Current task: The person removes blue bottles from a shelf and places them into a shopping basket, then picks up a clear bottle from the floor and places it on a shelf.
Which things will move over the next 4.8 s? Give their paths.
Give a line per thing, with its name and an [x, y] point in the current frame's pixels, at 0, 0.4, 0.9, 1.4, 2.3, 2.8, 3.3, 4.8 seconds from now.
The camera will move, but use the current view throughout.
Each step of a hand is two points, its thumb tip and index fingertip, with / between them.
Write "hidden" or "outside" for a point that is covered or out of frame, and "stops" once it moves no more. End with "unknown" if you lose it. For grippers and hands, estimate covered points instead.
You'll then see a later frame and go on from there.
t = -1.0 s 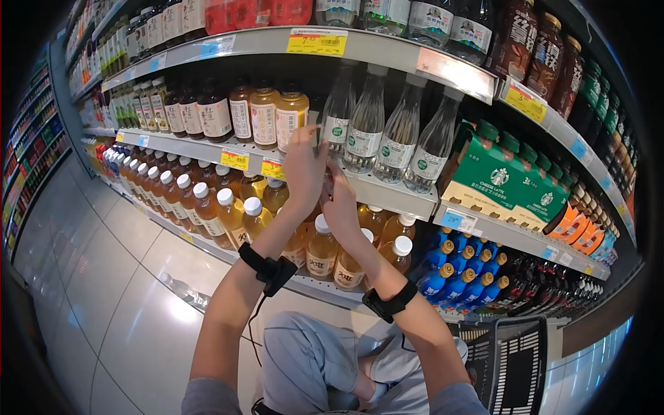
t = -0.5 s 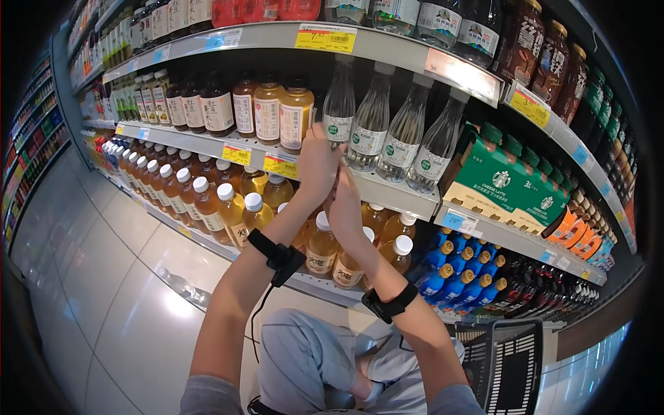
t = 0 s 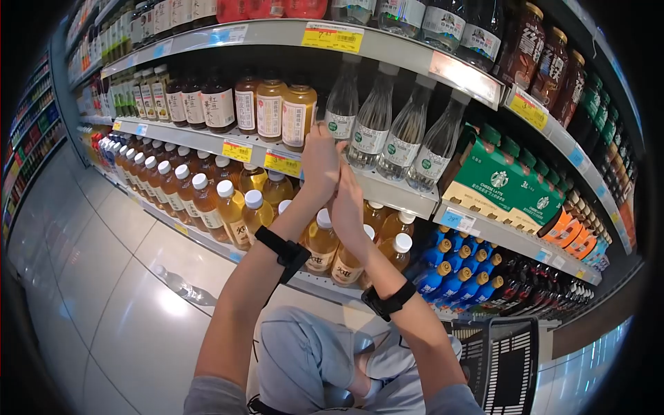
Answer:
clear plastic water bottle with white cap: [185, 287] [185, 287] [185, 287] [185, 287] [187, 283] [228, 243] [312, 146] [337, 116]
left hand: [344, 141]/[325, 129] [340, 137]/[326, 129] [332, 150]/[323, 142] [180, 263]/[180, 261] [181, 273]/[173, 273] [208, 215]/[199, 212] [325, 186]/[301, 157] [326, 157]/[315, 138]
right hand: [337, 170]/[332, 155] [331, 180]/[336, 155] [328, 184]/[333, 161] [202, 284]/[200, 271] [201, 295]/[202, 281] [218, 276]/[234, 239] [305, 184]/[329, 144] [324, 184]/[335, 154]

